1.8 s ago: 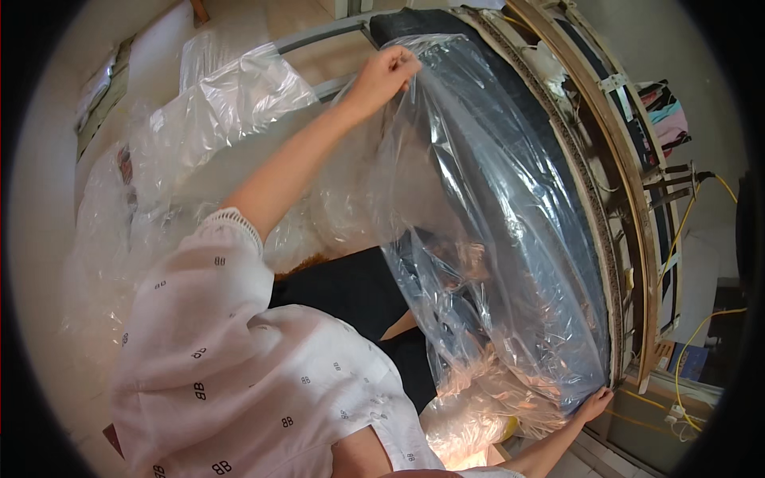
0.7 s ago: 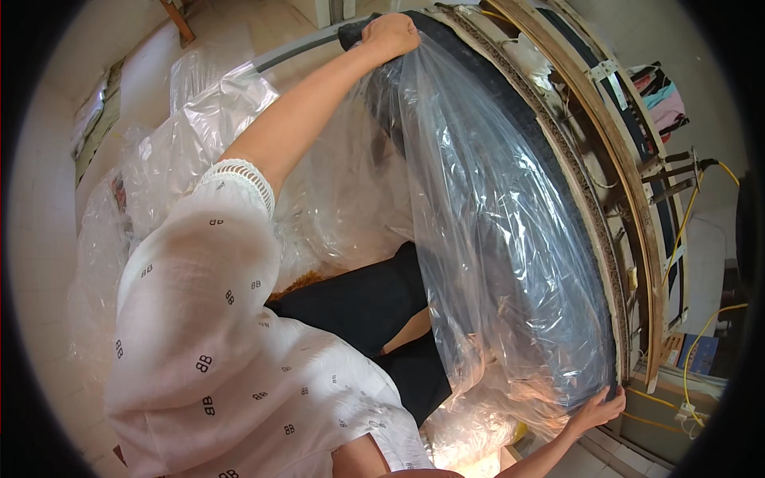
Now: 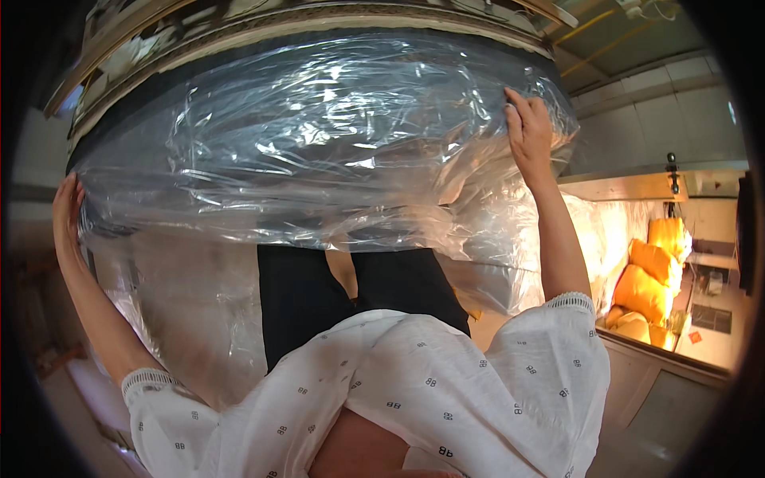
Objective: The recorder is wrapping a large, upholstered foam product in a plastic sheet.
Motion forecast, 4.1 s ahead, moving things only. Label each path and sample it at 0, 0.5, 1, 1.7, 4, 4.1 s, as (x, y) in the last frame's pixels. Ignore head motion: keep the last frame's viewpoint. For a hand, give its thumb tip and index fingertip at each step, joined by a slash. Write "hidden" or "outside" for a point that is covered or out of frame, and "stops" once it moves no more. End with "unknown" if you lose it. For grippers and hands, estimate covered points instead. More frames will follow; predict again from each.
clear plastic sheet: (329, 149) (340, 150) (337, 158) (324, 137) (368, 168) (361, 172)
left hand: (71, 178)/(74, 174) (66, 188)/(68, 184) (43, 267)/(43, 261) (78, 122)/(77, 124) (181, 174)/(179, 184) (159, 183)/(157, 194)
right hand: (511, 110)/(510, 95) (518, 76)/(520, 74) (487, 51)/(489, 49) (524, 31)/(524, 33) (486, 109)/(487, 79) (474, 121)/(472, 86)

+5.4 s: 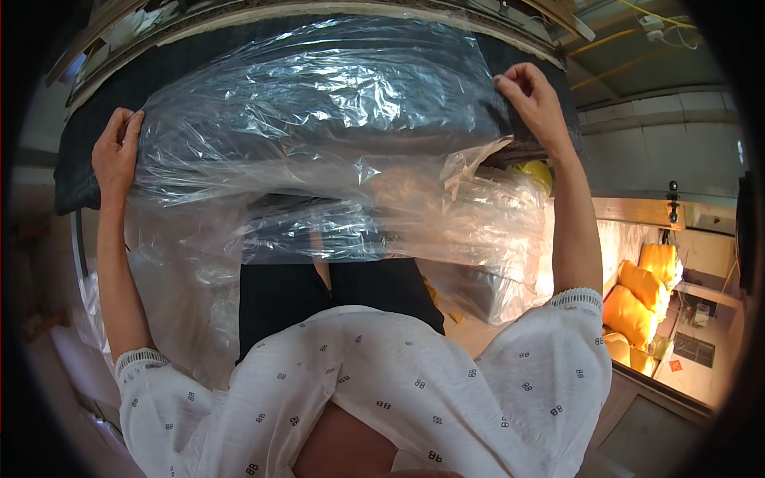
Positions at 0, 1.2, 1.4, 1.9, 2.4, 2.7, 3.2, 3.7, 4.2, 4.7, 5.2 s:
clear plastic sheet: (329, 137) (310, 131) (316, 152) (293, 133) (327, 115) (331, 116) (325, 116) (328, 146) (309, 150) (290, 179) (230, 225)
left hand: (139, 113)/(133, 121) (110, 158)/(106, 158) (104, 234)/(97, 226) (60, 179)/(63, 169) (163, 20)/(158, 25) (165, 20)/(150, 35) (149, 36)/(139, 43) (320, 4)/outside (199, 228)/(184, 218) (152, 230)/(147, 231) (152, 348)/(156, 325)
right hand: (501, 84)/(511, 82) (449, 36)/(459, 40) (445, 35)/(458, 42) outside (501, 19)/(503, 24) (503, 21)/(515, 29) (509, 23)/(510, 39) (460, 92)/(459, 87) (483, 66)/(481, 43) (426, 43)/(423, 40) (298, 166)/(294, 143)

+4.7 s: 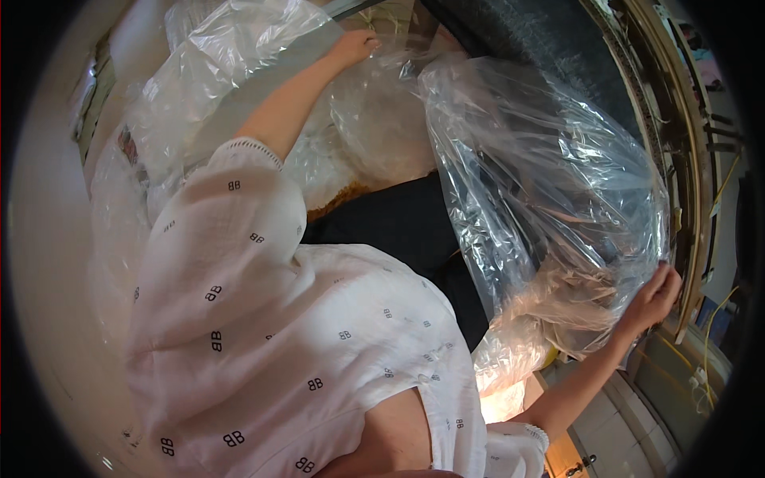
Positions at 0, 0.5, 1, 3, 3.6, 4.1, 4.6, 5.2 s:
clear plastic sheet: (538, 203) (541, 196) (590, 285) (491, 234) (495, 316) (535, 311) (550, 254) (561, 167)
left hand: (380, 45)/(372, 38) (330, 114)/(360, 109) (503, 351)/(530, 348) outside outside outside outside outside
right hand: (655, 270)/(653, 264) (571, 222)/(579, 207) (599, 326)/(618, 296) (653, 436)/(651, 425) (485, 438)/(485, 438) (646, 381)/(660, 388) (633, 348)/(634, 355) (548, 185)/(543, 164)

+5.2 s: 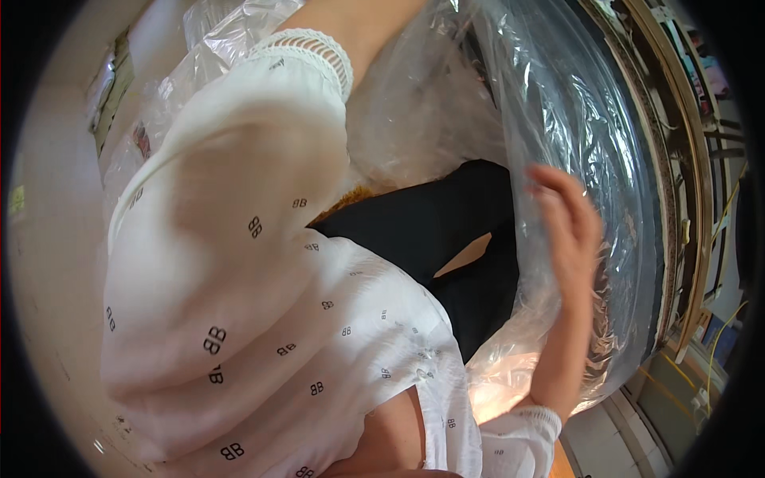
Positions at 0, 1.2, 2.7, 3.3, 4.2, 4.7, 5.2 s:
clear plastic sheet: (568, 179) (554, 210) (524, 269) (505, 244) (491, 223) (576, 275) (572, 258)
right hand: (546, 196)/(541, 174) (581, 402)/(590, 396) (496, 404)/(494, 405) (522, 354)/(522, 354) (511, 300)/(512, 299) (640, 399)/(640, 400) (646, 333)/(645, 337)

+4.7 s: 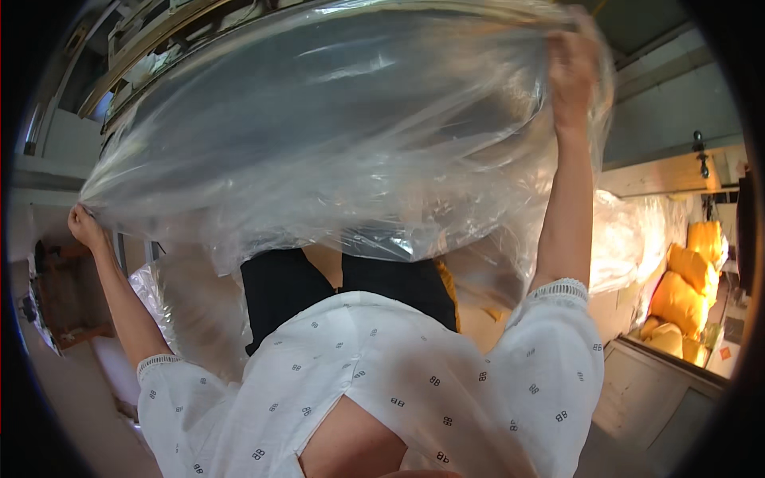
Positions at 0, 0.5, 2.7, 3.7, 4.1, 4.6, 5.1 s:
clear plastic sheet: (347, 137) (341, 135) (323, 117) (435, 170) (400, 218) (438, 198) (396, 164)
left hand: (76, 205)/(77, 204) (75, 224)/(75, 221) (113, 122)/(110, 130) (299, 84)/(300, 80) (106, 179)/(110, 170) (87, 214)/(80, 201) (93, 198)/(96, 196)
right hand: (556, 39)/(559, 40) (484, 30)/(492, 30) (525, 0)/(531, 16) (506, 193)/(509, 193) (473, 270)/(475, 266) (659, 86)/(673, 88) (538, 49)/(547, 43)

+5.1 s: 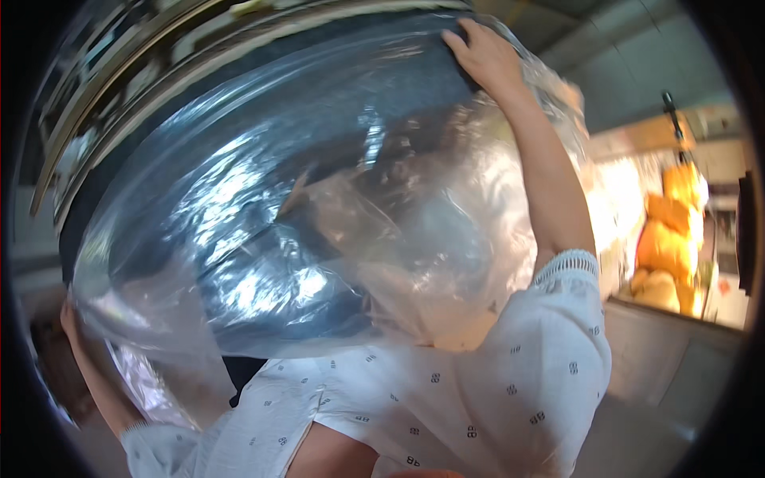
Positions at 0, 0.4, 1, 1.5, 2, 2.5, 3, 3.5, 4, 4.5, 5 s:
clear plastic sheet: (323, 203) (255, 204) (234, 186) (191, 292) (225, 235) (247, 262) (263, 229) (257, 246) (269, 245) (268, 222) (255, 221)
left hand: (68, 300)/(70, 297) (75, 246)/(78, 240) (65, 235)/(67, 232) (63, 236)/(64, 235) (64, 234)/(65, 236) (74, 216)/(74, 215) (70, 270)/(71, 269) (66, 272)/(65, 273) (66, 274)/(66, 274) (66, 278)/(66, 279) (59, 309)/(60, 305)
right hand: (449, 34)/(461, 23) (490, 18)/(489, 21) (174, 342)/(154, 314) (193, 345)/(199, 351) (447, 235)/(416, 199) (686, 165)/(688, 161) (467, 133)/(471, 100) (431, 153)/(442, 140) (475, 144)/(472, 141) (434, 55)/(438, 59) (399, 48)/(406, 44)

